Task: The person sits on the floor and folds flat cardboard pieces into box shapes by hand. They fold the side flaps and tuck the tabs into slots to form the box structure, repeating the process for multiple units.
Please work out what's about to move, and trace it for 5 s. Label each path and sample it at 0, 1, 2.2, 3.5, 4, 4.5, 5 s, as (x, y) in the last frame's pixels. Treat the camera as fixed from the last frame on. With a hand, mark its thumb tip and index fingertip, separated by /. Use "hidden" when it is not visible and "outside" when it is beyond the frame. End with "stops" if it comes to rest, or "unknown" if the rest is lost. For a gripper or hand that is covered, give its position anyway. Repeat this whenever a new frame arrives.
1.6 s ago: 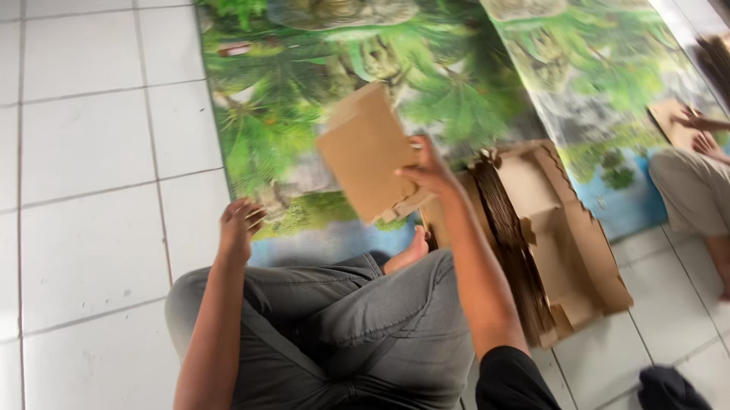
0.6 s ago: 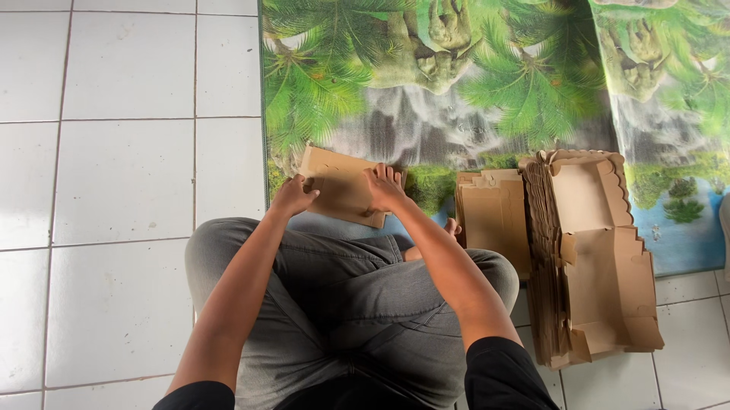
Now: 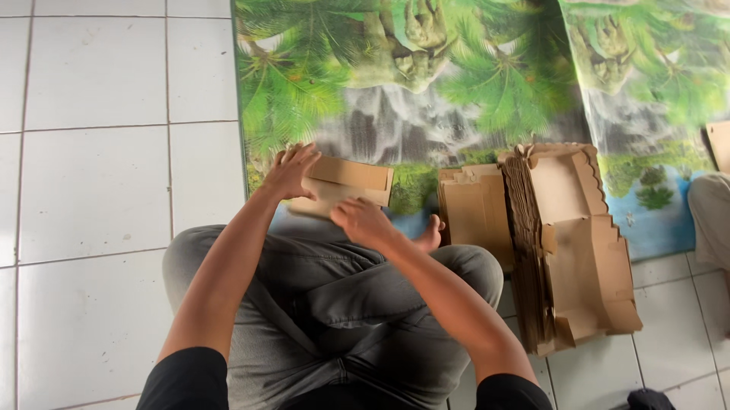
flat brown cardboard box blank with scalloped edge: (342, 189) (331, 180) (318, 167) (321, 175) (322, 193) (324, 177) (324, 177)
left hand: (315, 200)/(319, 155) (314, 158)/(308, 158) (333, 205)/(331, 191) (333, 208)/(319, 187) (284, 171)/(277, 162) (313, 193)/(314, 168) (306, 193)/(310, 166)
right hand: (340, 216)/(337, 217) (338, 210)/(342, 178) (349, 196)/(346, 156) (347, 182)/(351, 175) (353, 216)/(346, 202) (323, 192)/(334, 168) (329, 186)/(325, 161)

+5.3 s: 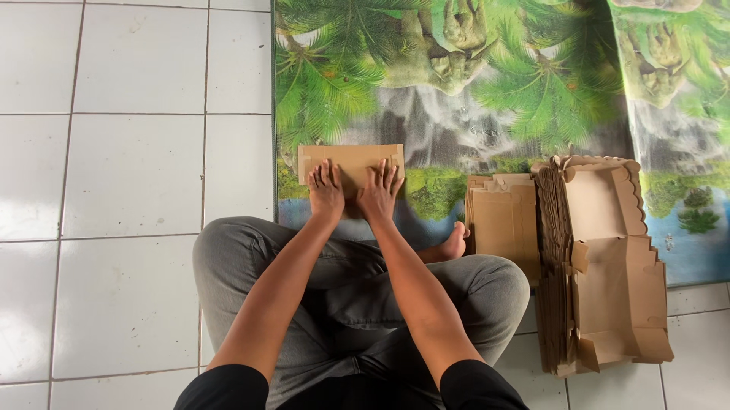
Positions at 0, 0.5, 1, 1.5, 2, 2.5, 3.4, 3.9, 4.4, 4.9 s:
left hand: (334, 191)/(334, 166) (339, 188)/(347, 168) (338, 185)/(345, 166) (337, 186)/(345, 165) (355, 204)/(345, 164) (363, 204)/(347, 164) (331, 158)/(318, 139) (331, 159)/(315, 138) (359, 169)/(360, 148) (334, 161)/(321, 142)
right hand: (366, 189)/(368, 167) (375, 187)/(377, 167) (374, 189)/(381, 165) (372, 180)/(373, 144) (371, 173)/(372, 146) (360, 157)/(371, 142) (363, 160)/(378, 144) (348, 155)/(358, 141) (371, 168)/(382, 148) (366, 164)/(383, 148)

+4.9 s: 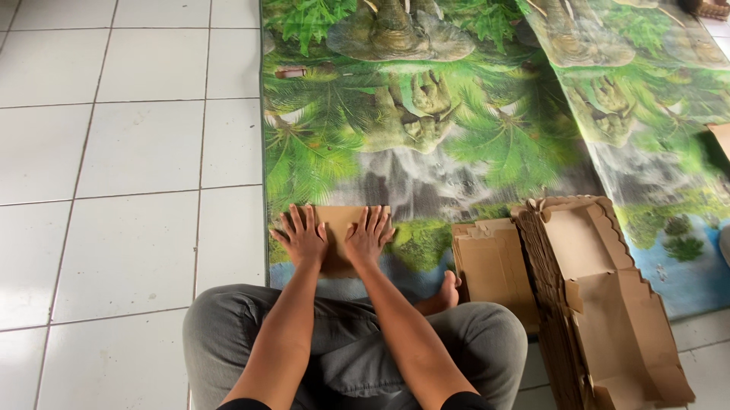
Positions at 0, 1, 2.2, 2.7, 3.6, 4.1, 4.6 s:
left hand: (322, 224)/(308, 207) (330, 222)/(324, 204) (328, 222)/(313, 205) (335, 226)/(338, 208) (334, 229)/(312, 207) stops
right hand: (351, 223)/(367, 207) (357, 224)/(368, 207) (361, 225)/(367, 208) (361, 227)/(369, 208) (333, 229)/(333, 211) (361, 237)/(366, 210) (319, 223)/(327, 211)

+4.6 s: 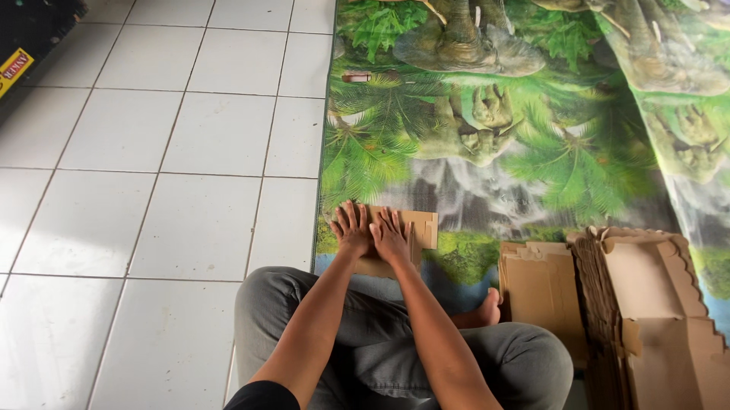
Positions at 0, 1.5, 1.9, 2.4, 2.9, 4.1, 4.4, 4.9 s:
flat brown cardboard box blank with scalloped edge: (383, 238) (388, 237) (387, 239) (389, 241) (387, 242) (386, 222) (386, 225) (389, 228)
left hand: (375, 233)/(361, 207) (336, 239)/(361, 218) (337, 240)/(367, 228) (353, 245)/(366, 233) (341, 273)/(370, 233) (359, 221)/(352, 231) (357, 225)/(350, 219) (365, 252)/(379, 234)
right hand: (368, 223)/(376, 213) (431, 253)/(419, 239) (430, 256)/(405, 238) (424, 262)/(410, 241) (423, 271)/(412, 245) (419, 232)/(423, 234) (418, 232)/(425, 233) (396, 248)/(394, 234)

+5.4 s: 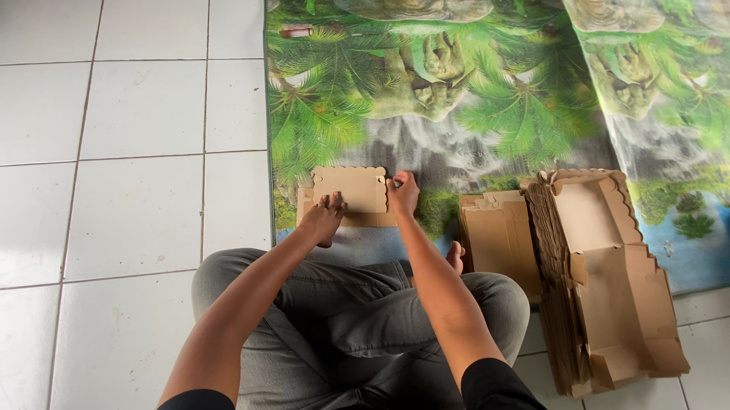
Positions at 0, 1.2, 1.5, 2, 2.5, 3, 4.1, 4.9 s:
left hand: (326, 241)/(343, 206) (325, 241)/(334, 202) (324, 241)/(331, 203) (336, 233)/(343, 207) (325, 231)/(325, 208) (320, 238)/(323, 209) (324, 232)/(324, 212) (326, 228)/(339, 206)
right hand: (388, 181)/(397, 173) (333, 234)/(339, 205) (368, 231)/(372, 210) (373, 234)/(378, 209) (349, 232)/(340, 209) (375, 225)/(373, 210) (352, 232)/(348, 207) (363, 225)/(373, 205)

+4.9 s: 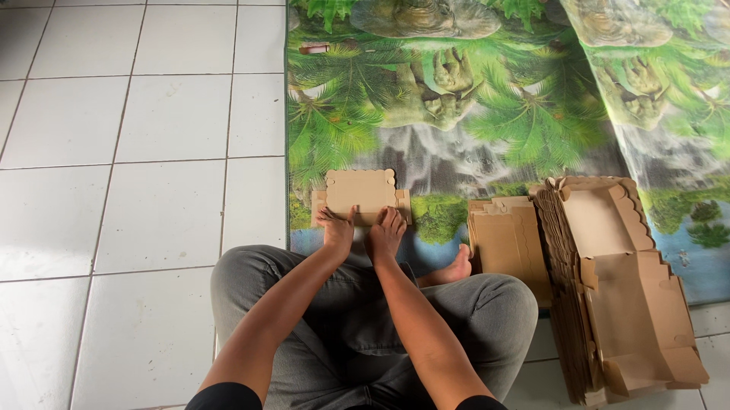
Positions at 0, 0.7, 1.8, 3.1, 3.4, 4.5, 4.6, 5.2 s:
left hand: (340, 228)/(352, 207) (336, 229)/(347, 206) (332, 235)/(334, 209) (340, 224)/(339, 206) (356, 220)/(358, 205) (336, 223)/(329, 210) stops
right hand: (375, 226)/(385, 207) (381, 223)/(384, 207) (374, 224)/(367, 207) (384, 225)/(385, 205) (380, 226)/(381, 203) (362, 229)/(358, 208) (368, 229)/(367, 208) (361, 229)/(361, 204)

